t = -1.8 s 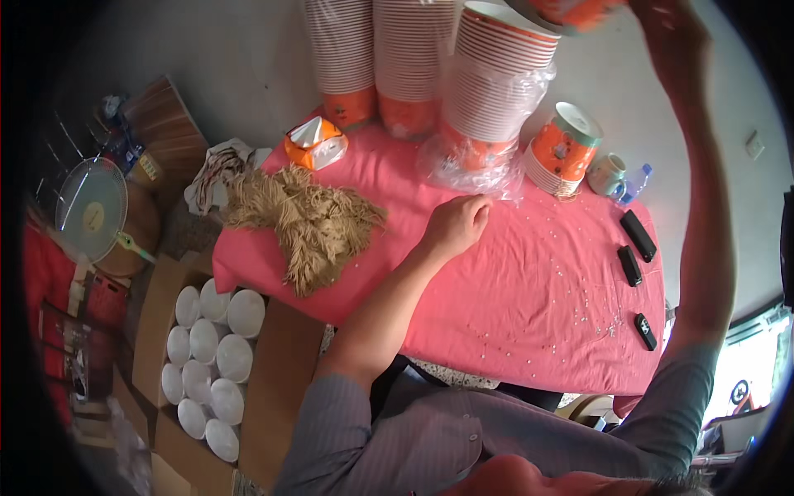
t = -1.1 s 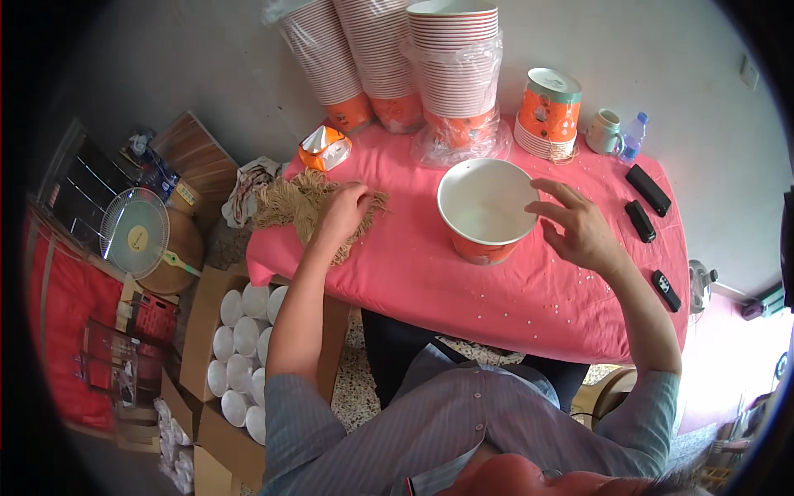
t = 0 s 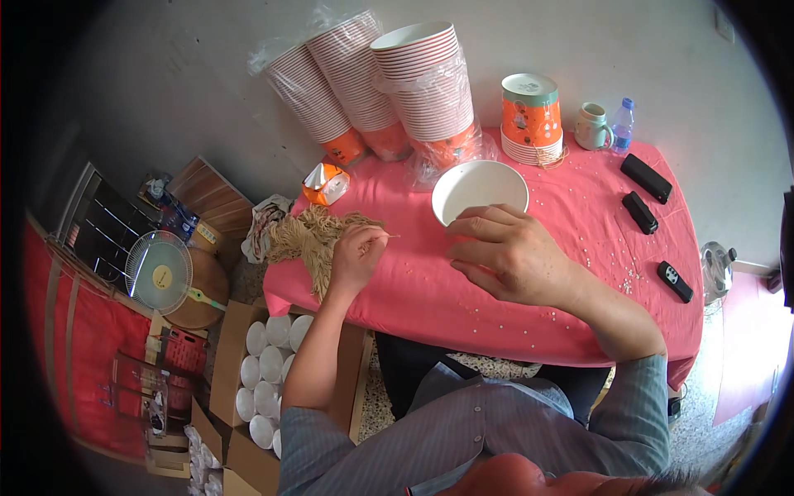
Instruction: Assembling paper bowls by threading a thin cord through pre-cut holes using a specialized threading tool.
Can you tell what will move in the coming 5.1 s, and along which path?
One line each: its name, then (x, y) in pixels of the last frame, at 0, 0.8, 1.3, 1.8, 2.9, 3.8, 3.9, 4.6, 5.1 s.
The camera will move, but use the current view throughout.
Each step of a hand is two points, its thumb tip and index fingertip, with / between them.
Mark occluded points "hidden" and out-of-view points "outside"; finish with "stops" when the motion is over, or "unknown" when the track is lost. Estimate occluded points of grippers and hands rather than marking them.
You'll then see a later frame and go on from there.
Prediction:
orange paper bowl with white interior: (480, 202) (480, 202) (480, 202) (480, 202) (480, 202) (480, 202) (480, 202) (477, 201) (445, 197)
thin tan cord: (376, 237) (409, 266) (411, 270) (411, 274) (412, 266) (416, 269) (416, 268) (491, 215) (491, 207)
left hand: (383, 239)/(384, 237) (439, 288)/(438, 280) (441, 306)/(441, 300) (445, 300)/(445, 298) (430, 284)/(443, 268) (430, 280)/(441, 273) (430, 279)/(441, 273) (441, 219)/(444, 205) (440, 233)/(433, 218)
right hand: (466, 268)/(459, 256) (467, 292)/(457, 275) (452, 295)/(472, 293) (460, 305)/(451, 287) (447, 294)/(437, 272) (461, 289)/(447, 270) (467, 290)/(452, 271) (492, 213)/(490, 214) (490, 203)/(489, 206)

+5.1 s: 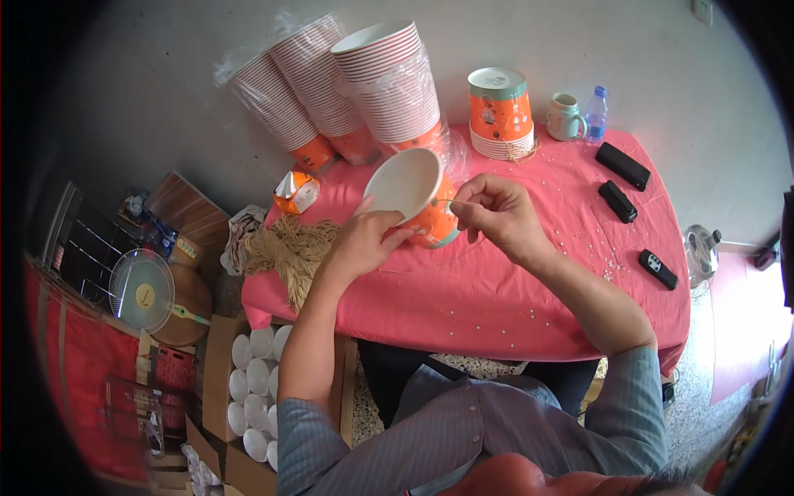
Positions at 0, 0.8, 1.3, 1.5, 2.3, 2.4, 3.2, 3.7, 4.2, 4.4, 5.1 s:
orange paper bowl with white interior: (413, 198) (426, 216) (427, 215) (427, 215) (435, 220) (435, 220) (435, 220) (435, 220) (435, 220) (432, 217) (427, 219)
thin tan cord: (459, 207) (465, 215) (465, 213) (465, 213) (447, 218) (448, 218) (447, 213) (455, 228) (488, 259) (469, 258) (465, 236)
left hand: (411, 235)/(403, 221) (431, 241)/(422, 237) (432, 241)/(425, 235) (432, 243)/(428, 232) (439, 220)/(437, 199) (437, 216)/(435, 208) (438, 224)/(441, 214) (438, 231)/(443, 220) (439, 241)/(444, 232) (440, 242)/(441, 240) (428, 233)/(428, 233)
right hand: (457, 203)/(457, 206) (456, 210)/(457, 210) (459, 209)/(462, 211) (458, 209)/(462, 211) (454, 217)/(455, 216) (454, 218)/(454, 216) (455, 217)/(454, 211) (459, 222)/(458, 213) (469, 235)/(469, 232) (473, 239)/(473, 235) (474, 229)/(474, 228)

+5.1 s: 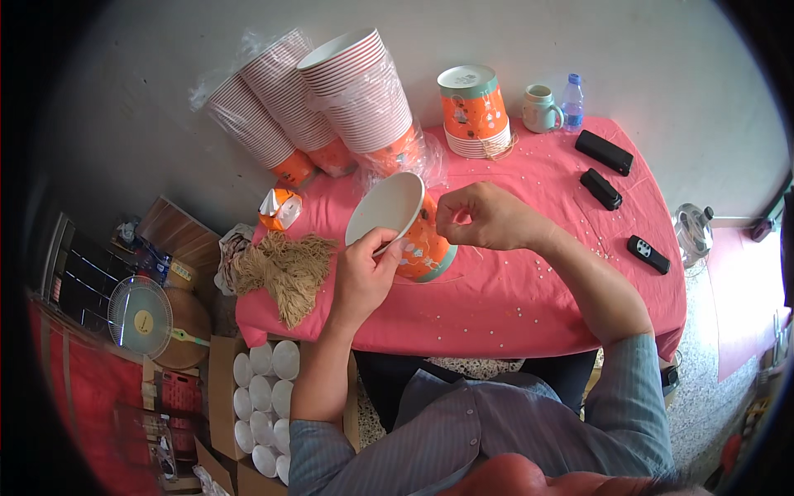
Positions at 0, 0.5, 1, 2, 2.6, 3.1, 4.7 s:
orange paper bowl with white interior: (401, 227) (402, 228) (403, 228) (390, 228) (389, 227) (386, 229) (385, 209)
thin tan cord: (439, 241) (472, 263) (473, 265) (474, 265) (473, 263) (440, 262) (425, 227)
left hand: (403, 241)/(403, 241) (402, 242)/(401, 243) (408, 245)/(405, 245) (420, 225)/(423, 220) (423, 233)/(426, 218) (410, 210)/(404, 215) (413, 218)/(422, 218)
right hand: (448, 233)/(449, 231) (448, 230)/(447, 229) (443, 229)/(443, 228) (438, 226)/(440, 226) (442, 223)/(445, 226) (444, 226)/(445, 227) (434, 225)/(430, 215)

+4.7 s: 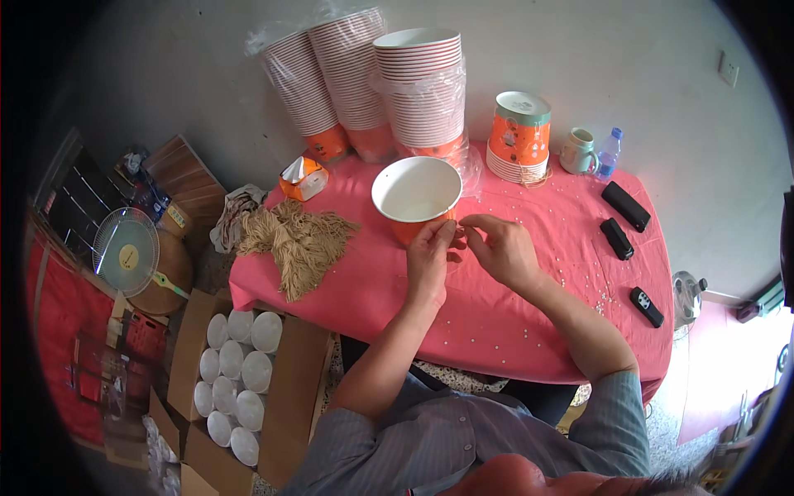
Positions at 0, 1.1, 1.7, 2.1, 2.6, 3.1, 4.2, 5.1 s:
thin tan cord: (458, 233) (443, 255) (442, 256) (443, 253) (442, 255) (442, 254) (447, 255) (451, 257)
left hand: (449, 222)/(456, 223) (445, 269)/(441, 262) (437, 260)/(434, 254) (443, 262)/(442, 260) (436, 264)/(435, 255) (439, 258)/(440, 258) (444, 260)/(446, 260) (450, 267)/(452, 260)
right hand: (469, 233)/(466, 222) (452, 261)/(447, 250) (451, 257)/(448, 249) (453, 252)/(449, 250) (453, 252)/(449, 247) (453, 255)/(448, 251) (456, 267)/(452, 263) (459, 266)/(457, 261)

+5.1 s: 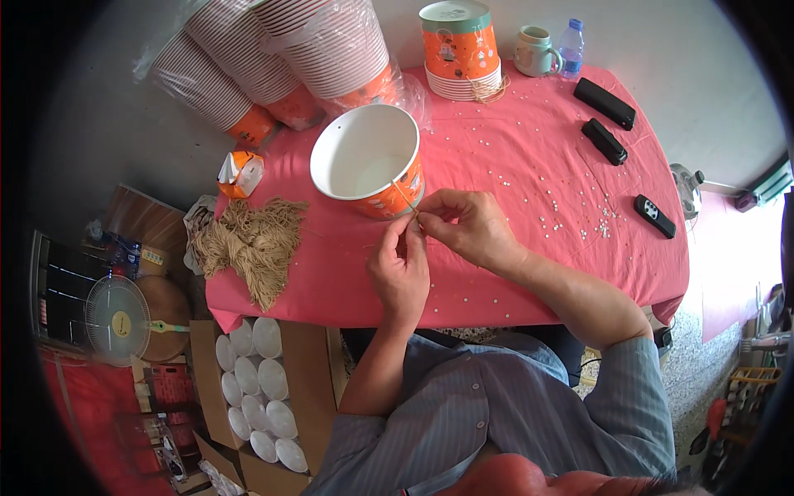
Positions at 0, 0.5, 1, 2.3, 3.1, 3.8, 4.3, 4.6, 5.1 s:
thin tan cord: (413, 211) (415, 209) (419, 209) (409, 205) (408, 206) (414, 202) (414, 204) (417, 208) (431, 198)
left hand: (415, 223)/(416, 214) (399, 212)/(406, 210) (414, 204)/(425, 202) (422, 219)/(431, 226) (405, 211)/(418, 207) (412, 206)/(424, 208) (407, 201)/(416, 205) (402, 197)/(412, 201) (396, 223)/(387, 213)
right hand: (425, 220)/(421, 213) (429, 212)/(426, 213) (429, 214)/(427, 221) (419, 210)/(418, 209) (423, 221)/(421, 224) (428, 226)/(425, 227) (432, 227)/(430, 229) (438, 220)/(436, 222) (458, 222)/(457, 226)

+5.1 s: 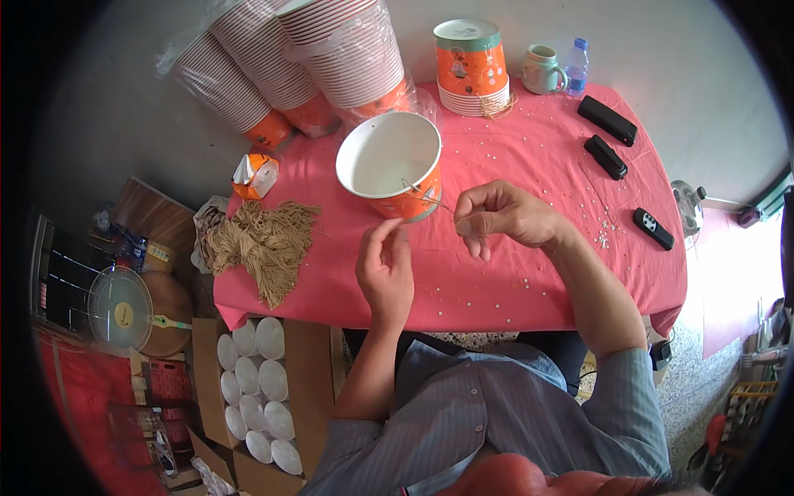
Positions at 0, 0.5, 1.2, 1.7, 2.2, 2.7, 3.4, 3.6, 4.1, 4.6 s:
orange paper bowl with white interior: (390, 164) (390, 164) (391, 160) (391, 162) (391, 163) (392, 164) (422, 198) stops
thin tan cord: (440, 205) (440, 223) (435, 138) (513, 101) (489, 119) (519, 140) (444, 149) (434, 161) (397, 198) (384, 208)
left hand: (406, 229)/(397, 219) (426, 223)/(424, 207) (406, 195)/(399, 183) (404, 190)/(399, 185) (405, 191)/(399, 189) (400, 210)/(383, 170) (467, 258)/(470, 241) (381, 228)/(373, 215) (380, 207)/(379, 196) (374, 215)/(370, 207)
right hand: (465, 228)/(464, 233) (465, 228)/(463, 235) (479, 90)/(469, 116) (592, 65)/(551, 35) (605, 69)/(582, 52) (614, 56)/(593, 58) (443, 154)/(437, 149) (429, 166)/(426, 157) (416, 197)/(410, 188) (400, 213)/(395, 203)

